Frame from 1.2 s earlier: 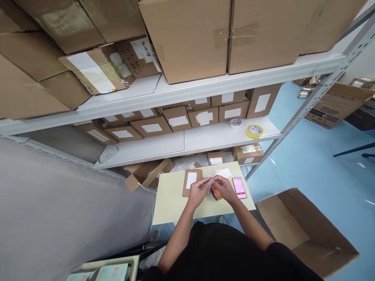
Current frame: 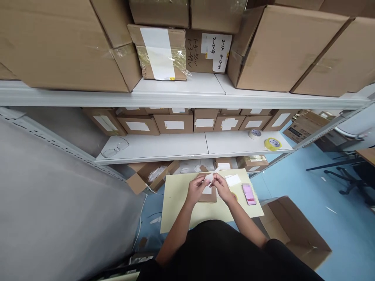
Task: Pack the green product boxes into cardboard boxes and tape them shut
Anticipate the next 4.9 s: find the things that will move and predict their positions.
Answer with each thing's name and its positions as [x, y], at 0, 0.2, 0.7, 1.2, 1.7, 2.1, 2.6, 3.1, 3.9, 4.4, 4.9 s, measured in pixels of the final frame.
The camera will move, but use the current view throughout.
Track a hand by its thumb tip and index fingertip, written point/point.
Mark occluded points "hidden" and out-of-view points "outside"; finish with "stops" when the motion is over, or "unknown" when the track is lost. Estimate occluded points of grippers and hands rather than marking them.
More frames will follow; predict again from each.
white shipping label: [209, 179] [204, 180] [156, 177] [123, 210] [169, 189] [200, 188] [211, 190] [210, 189] [211, 190] hidden hidden
label backing paper: hidden hidden [194, 177] [152, 175] hidden hidden hidden hidden hidden hidden hidden
small taped cardboard box: [207, 191] [207, 191] [207, 191] [207, 191] [207, 191] [207, 191] [207, 191] [207, 191] [206, 184] [192, 187] [212, 178]
left hand: [209, 181]/[211, 178] [203, 181]/[207, 184] [148, 184]/[153, 183] [116, 213]/[126, 210] [170, 196]/[169, 192] [196, 192]/[193, 186] [207, 194]/[205, 190] [208, 193]/[205, 189] [210, 194]/[210, 186] [193, 195]/[187, 186] [212, 190]/[207, 177]
right hand: [211, 179]/[212, 183] [205, 179]/[206, 184] [198, 179]/[202, 179] [152, 175]/[156, 173] [175, 190]/[175, 194] [200, 192]/[201, 193] [213, 198]/[216, 193] unknown

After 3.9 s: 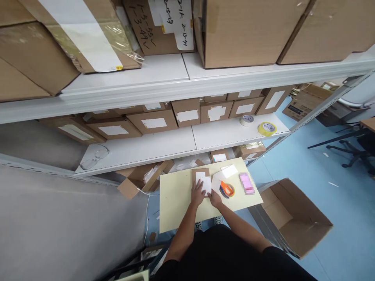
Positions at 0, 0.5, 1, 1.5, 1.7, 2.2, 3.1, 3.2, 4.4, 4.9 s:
small taped cardboard box: [201, 180] [187, 184] [206, 173] [265, 190] [281, 195] [280, 194] [271, 195] stops
orange and blue tape dispenser: [227, 190] [227, 190] [227, 190] [227, 190] [227, 190] [227, 190] [224, 188] [223, 189] [224, 183] [212, 179]
left hand: [205, 190]/[204, 181] [186, 194]/[180, 184] [204, 188]/[199, 174] [278, 198]/[275, 184] [299, 202]/[293, 188] [284, 180]/[281, 174] [205, 180]/[204, 175] [204, 184]/[202, 179] [213, 190]/[211, 186] [198, 185]/[200, 175]
right hand: [207, 193]/[208, 191] [191, 194]/[191, 191] [212, 190]/[213, 185] [287, 205]/[284, 202] [306, 211]/[304, 207] [314, 194]/[310, 191] [225, 181]/[224, 175] [225, 186]/[225, 181] [226, 192]/[228, 184] [212, 194]/[215, 184]

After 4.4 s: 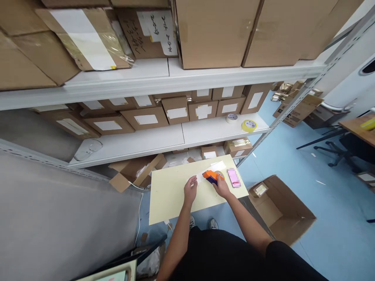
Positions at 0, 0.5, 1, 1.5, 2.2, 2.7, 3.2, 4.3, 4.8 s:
orange and blue tape dispenser: [211, 177] [198, 168] [195, 166] [201, 151] [203, 132] [209, 132] stops
left hand: [197, 180]/[196, 177] [179, 167]/[181, 161] [177, 159]/[180, 163] [182, 150]/[175, 140] [178, 160]/[174, 152] [178, 182]/[175, 176] [155, 236]/[149, 226] outside outside
right hand: [211, 183]/[214, 176] [194, 179]/[197, 171] [192, 176]/[196, 166] [200, 158]/[201, 150] [207, 136]/[206, 128] [196, 156]/[191, 150] [168, 204]/[160, 200] outside outside

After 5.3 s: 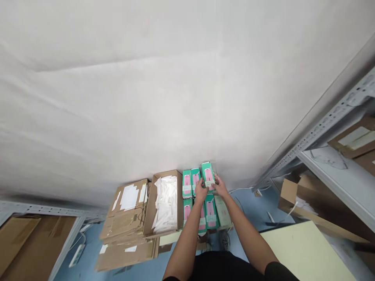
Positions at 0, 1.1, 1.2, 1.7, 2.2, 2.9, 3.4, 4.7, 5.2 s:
green product box: [208, 174] outside outside outside outside outside outside outside outside
left hand: [208, 188]/[204, 177] outside/[327, 271] outside unknown

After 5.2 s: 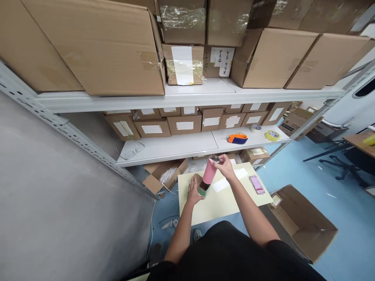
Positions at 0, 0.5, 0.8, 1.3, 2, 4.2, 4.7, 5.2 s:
green product box: [202, 190] [192, 179] [192, 179] [192, 179] [192, 179] [194, 180] [205, 186] [207, 190]
pink tumbler: [210, 171] [208, 172] [206, 173] [211, 171] [214, 173] [220, 182] [221, 178] [214, 178]
left hand: [205, 199]/[197, 178] [204, 176]/[201, 166] [211, 170]/[206, 163] [214, 164]/[203, 152] [216, 164]/[202, 149] [193, 179]/[188, 174] [204, 186]/[204, 182] [206, 194]/[208, 191]
right hand: [211, 161]/[218, 159] [205, 164]/[213, 161] [209, 171]/[209, 161] [209, 184]/[213, 164] [211, 184]/[219, 163] [220, 173]/[221, 169] [225, 169]/[227, 166] [213, 175]/[218, 169]

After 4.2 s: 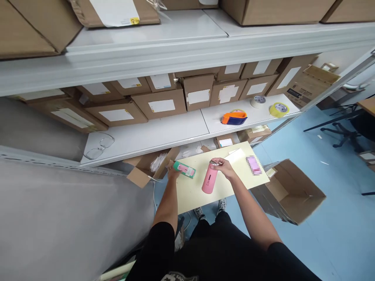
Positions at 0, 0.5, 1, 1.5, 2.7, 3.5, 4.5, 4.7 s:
green product box: [184, 169] [195, 178] [197, 182] [197, 183] [198, 178] [199, 181] [176, 169] [175, 169]
pink tumbler: [210, 177] [211, 173] [203, 174] [199, 178] hidden hidden hidden hidden
left hand: [183, 169]/[177, 163] [194, 178]/[194, 173] [197, 187]/[198, 184] [195, 187]/[195, 184] [199, 182]/[194, 174] [199, 187]/[199, 181] [174, 170]/[171, 165] [174, 171]/[168, 165]
right hand: [211, 168]/[212, 161] [216, 163]/[220, 157] [201, 172]/[208, 162] [199, 179]/[204, 169] [203, 183]/[203, 179] [203, 185]/[204, 179] [176, 173]/[178, 169] [176, 173]/[177, 166]

